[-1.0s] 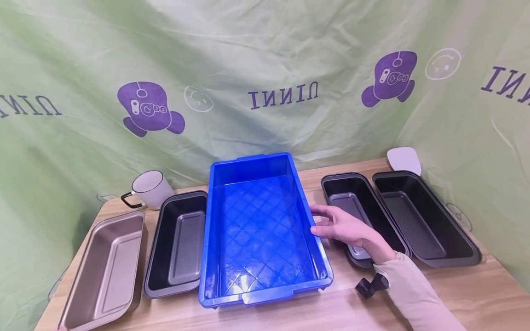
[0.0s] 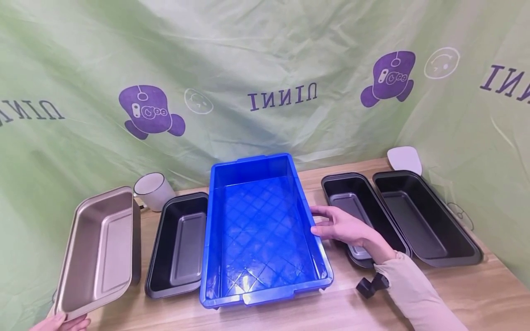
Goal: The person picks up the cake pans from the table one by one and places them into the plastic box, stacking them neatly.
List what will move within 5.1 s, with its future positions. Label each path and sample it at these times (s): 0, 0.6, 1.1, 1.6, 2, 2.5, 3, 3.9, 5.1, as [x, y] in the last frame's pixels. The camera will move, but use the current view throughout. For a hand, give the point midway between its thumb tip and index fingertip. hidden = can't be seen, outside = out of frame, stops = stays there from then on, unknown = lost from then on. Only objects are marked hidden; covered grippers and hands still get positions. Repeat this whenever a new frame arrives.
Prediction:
rose-gold loaf pan: [101, 251] [134, 226] [186, 197] [231, 191] [248, 195] [253, 198] [257, 206] [266, 216] [267, 215]
left hand: [70, 315] [91, 285] [148, 245] [198, 227] [221, 222] [231, 229] [236, 234] [242, 258] [198, 242]

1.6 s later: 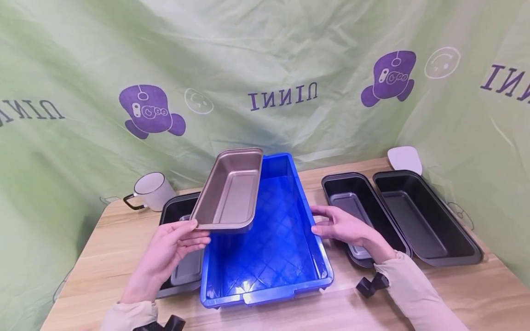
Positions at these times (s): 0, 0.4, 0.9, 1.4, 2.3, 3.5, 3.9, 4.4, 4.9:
rose-gold loaf pan: [231, 190] [249, 194] [254, 198] [258, 206] [267, 215] stops
left hand: [198, 226] [221, 222] [232, 228] [237, 234] [243, 257] [198, 242] [158, 262] [138, 283] [151, 299]

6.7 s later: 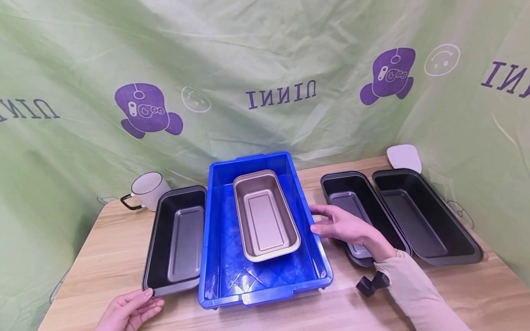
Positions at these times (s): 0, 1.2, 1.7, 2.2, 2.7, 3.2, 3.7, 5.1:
black loaf pan: [177, 239] [165, 215] [183, 199] [217, 196] [240, 198] [252, 204] [258, 208] [263, 213]
left hand: [149, 297] [140, 273] [157, 254] [188, 245] [211, 241] [226, 241] [237, 241] [239, 260]

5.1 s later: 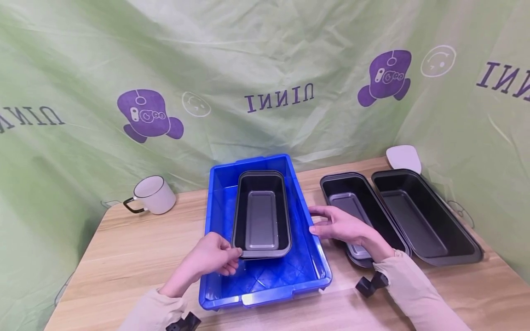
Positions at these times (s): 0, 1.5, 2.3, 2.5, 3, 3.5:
left hand: [239, 261] [194, 227] [206, 237] stops
right hand: [308, 221] [308, 221] [309, 221] [309, 221] [309, 220] [332, 209]

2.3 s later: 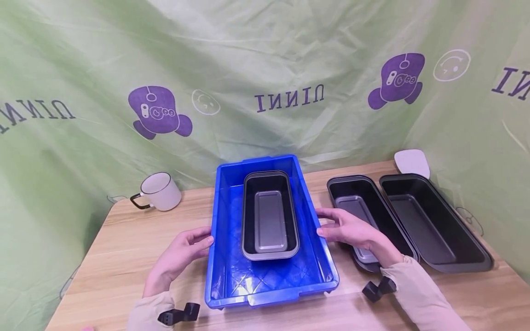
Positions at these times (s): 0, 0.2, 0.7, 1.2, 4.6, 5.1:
right hand: [316, 223] [316, 223] [317, 222] [340, 212] unknown

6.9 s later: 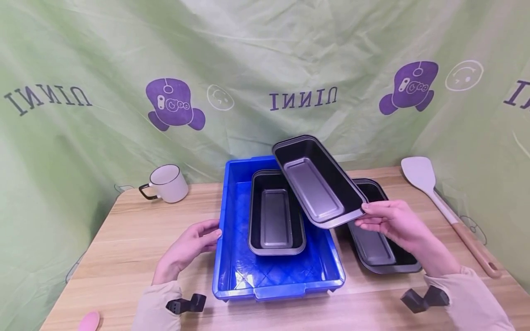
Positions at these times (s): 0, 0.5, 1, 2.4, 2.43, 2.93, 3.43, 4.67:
black loaf pan: [318, 181] [295, 188] [283, 198] [275, 212] stops
right hand: [363, 211] [337, 216] [321, 222] [304, 239] [304, 237] [311, 227] [364, 214] [423, 263]

